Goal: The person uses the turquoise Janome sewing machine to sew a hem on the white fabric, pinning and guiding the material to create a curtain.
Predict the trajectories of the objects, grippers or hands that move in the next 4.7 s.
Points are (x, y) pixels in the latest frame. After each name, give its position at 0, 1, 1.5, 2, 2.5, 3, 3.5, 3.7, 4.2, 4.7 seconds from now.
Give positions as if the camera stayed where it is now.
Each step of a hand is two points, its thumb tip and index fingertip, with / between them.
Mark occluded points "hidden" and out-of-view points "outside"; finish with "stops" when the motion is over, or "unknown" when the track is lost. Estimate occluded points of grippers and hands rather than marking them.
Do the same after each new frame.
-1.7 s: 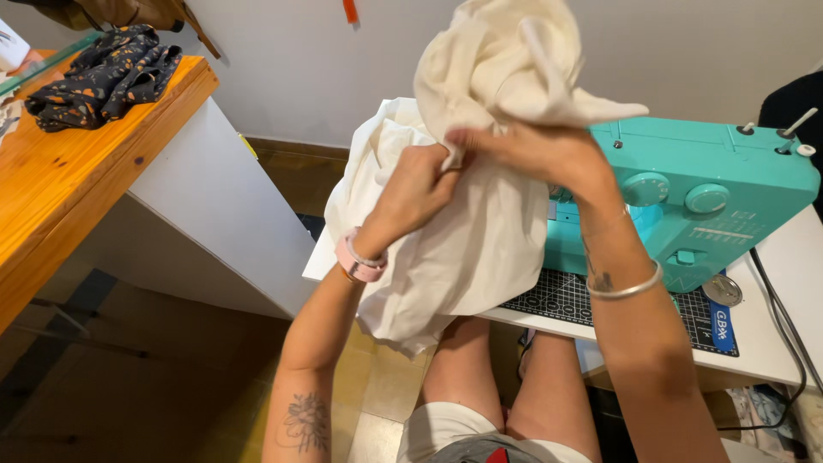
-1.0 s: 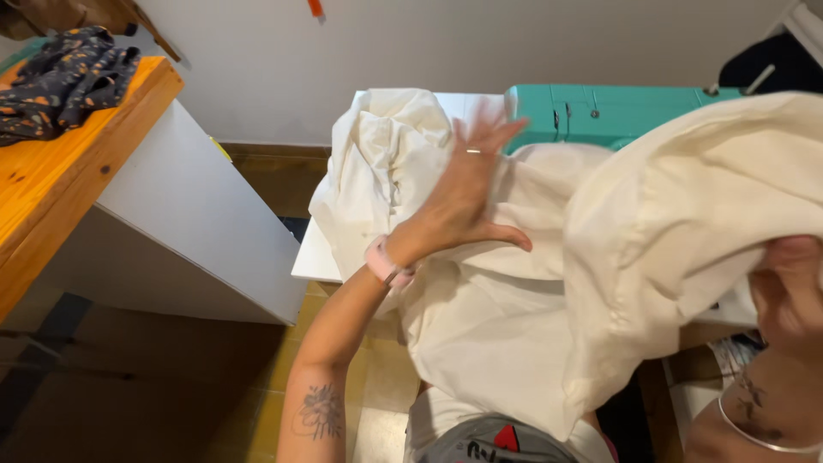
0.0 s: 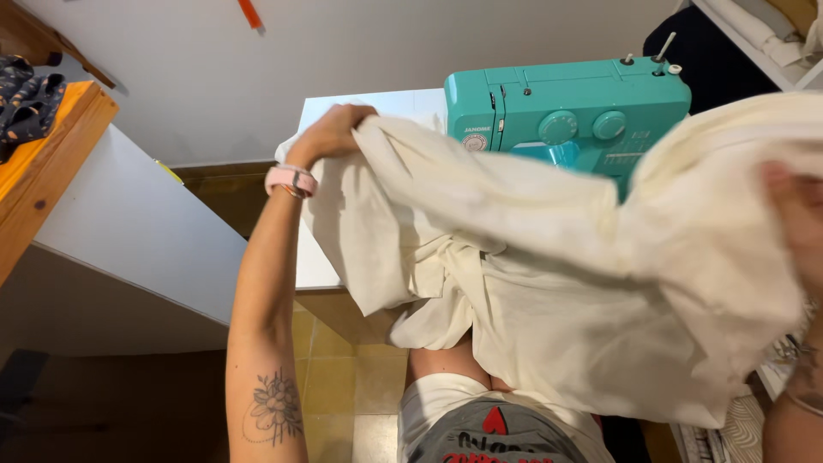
white curtain fabric: (566, 257) (545, 204) (559, 219) (541, 211) (460, 269) (454, 266) (479, 260) (488, 248) (498, 248) (499, 249)
left hand: (371, 137)/(374, 133) (292, 148)/(286, 131) (493, 205)/(497, 134) (299, 68)/(299, 53) (436, 183)/(427, 129) (538, 200)/(539, 176) (544, 158)/(553, 129) (521, 214)/(515, 203) (518, 225)/(496, 212) (517, 214)/(507, 188)
right hand: (730, 172)/(707, 191) (641, 157)/(641, 85) unknown

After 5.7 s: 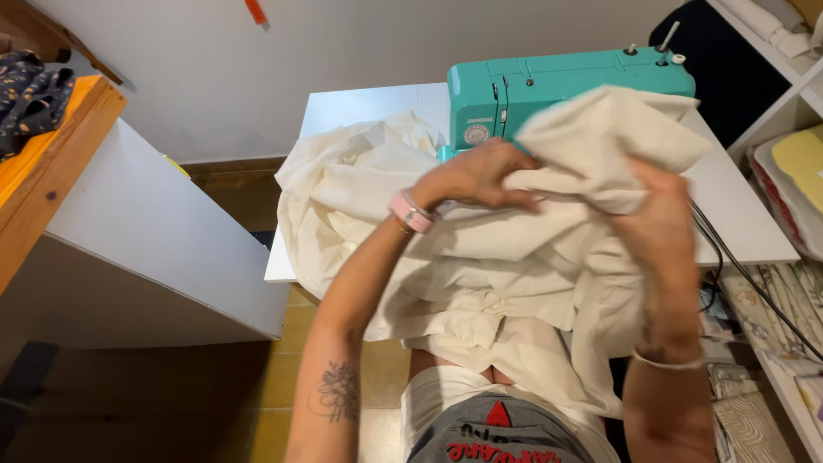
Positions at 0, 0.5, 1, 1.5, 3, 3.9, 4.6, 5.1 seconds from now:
white curtain fabric: (495, 244) (472, 255) (477, 256) (531, 277) (533, 285) (465, 275) (464, 287) (482, 306)
left hand: (542, 206)/(541, 178) (508, 206)/(503, 173) (498, 200)/(505, 157) (420, 142)/(416, 123) (468, 171)/(484, 147) (483, 98)/(478, 97) (465, 370)/(402, 324) (408, 325)/(402, 309)
right hand: (580, 198)/(595, 169) (524, 201)/(542, 169) (500, 221)/(528, 198) (688, 199)/(725, 180) unknown

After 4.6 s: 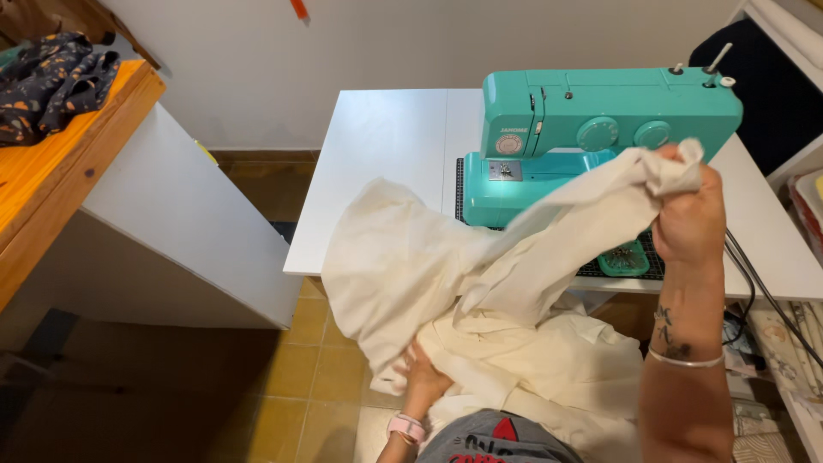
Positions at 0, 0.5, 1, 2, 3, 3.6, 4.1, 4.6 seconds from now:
white curtain fabric: (482, 296) (498, 316) (326, 148) (409, 172) (427, 197) (433, 208) (435, 210) (425, 198)
left hand: (475, 378)/(415, 326) (421, 328)/(416, 312) (296, 43)/outside (447, 179)/(463, 179) (477, 155)/(490, 120) (489, 177)/(488, 155) (468, 172)/(471, 156) (406, 104)/(403, 114)
right hand: (630, 177)/(635, 168) (632, 242)/(630, 234) (588, 272)/(597, 249) (496, 305)/(486, 297) (496, 180)/(503, 159) (535, 242)/(522, 235) (573, 220)/(557, 238) (524, 319)/(526, 288)

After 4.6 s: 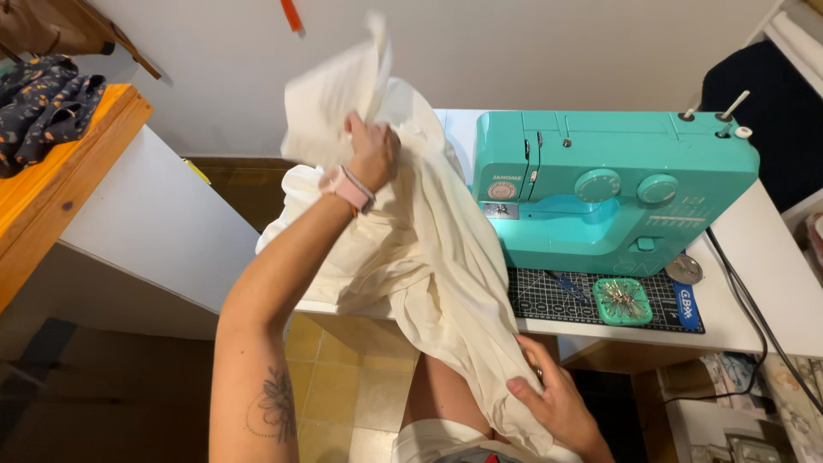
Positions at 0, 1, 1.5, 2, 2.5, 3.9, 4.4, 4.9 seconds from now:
white curtain fabric: (411, 238) (399, 245) (397, 245) (380, 240) (383, 247) (414, 258) (413, 265) (403, 260)
left hand: (396, 135)/(392, 146) (460, 312)/(455, 294) (326, 149)/(355, 131) (238, 108)/(256, 99) (324, 140)/(323, 131) (336, 83)/(350, 83) (384, 180)/(413, 170) (391, 244)/(397, 162)
right hand: (510, 376)/(515, 338) (548, 355)/(551, 343) (487, 301)/(488, 287) (418, 342)/(423, 349) (508, 230)/(515, 225) (547, 349)/(529, 345) (507, 318)/(520, 278) (494, 240)/(489, 262)

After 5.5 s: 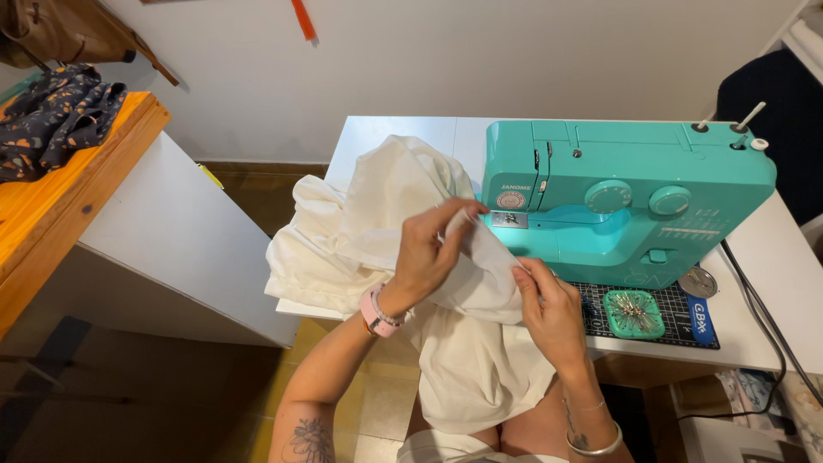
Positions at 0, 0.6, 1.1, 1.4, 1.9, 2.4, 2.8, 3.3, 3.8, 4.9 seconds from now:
left hand: (475, 213)/(488, 213) (461, 175)/(467, 201) (513, 218)/(513, 237) (516, 233)/(515, 234) (518, 246)/(519, 243) (521, 242)/(522, 244) (525, 241)/(526, 237) (519, 247)/(517, 250) (510, 242)/(511, 250) (520, 240)/(519, 244)
right hand: (518, 271)/(514, 267) (538, 409)/(541, 412) (523, 363)/(519, 349) (510, 261)/(525, 237) (522, 235)/(522, 228) (528, 247)/(525, 244) (535, 248)/(533, 236) (529, 248)/(533, 246) (525, 244)/(520, 247) (538, 257)/(520, 256)

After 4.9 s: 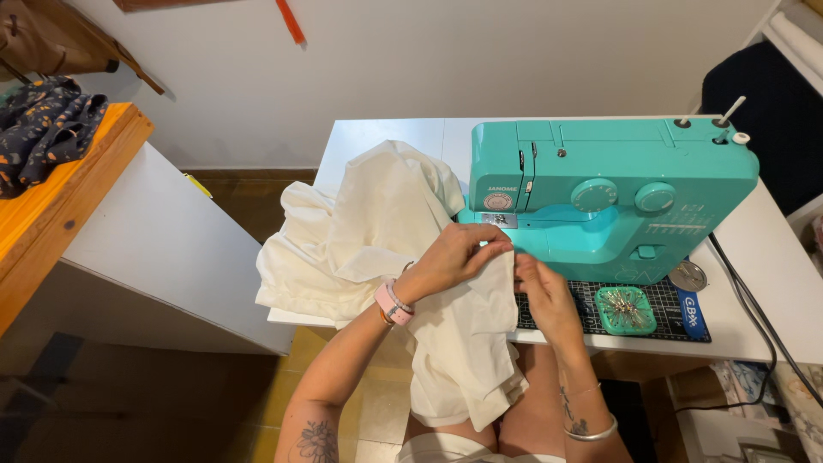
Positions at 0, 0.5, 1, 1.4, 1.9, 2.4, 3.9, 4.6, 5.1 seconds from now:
left hand: (508, 244)/(507, 248) (501, 235)/(496, 234) (492, 264)/(497, 245) (493, 252)/(497, 233) (491, 244)/(498, 227) (494, 245)/(503, 226) (477, 253)/(502, 235) (489, 255)/(505, 239) (494, 261)/(501, 238)
right hand: (527, 260)/(510, 258) (500, 253)/(501, 241) (500, 250)/(497, 238) (498, 240)/(496, 236) (500, 236)/(497, 235) (532, 212)/(536, 212) (510, 305)/(506, 284) (503, 312)/(502, 291) (502, 322)/(496, 294)

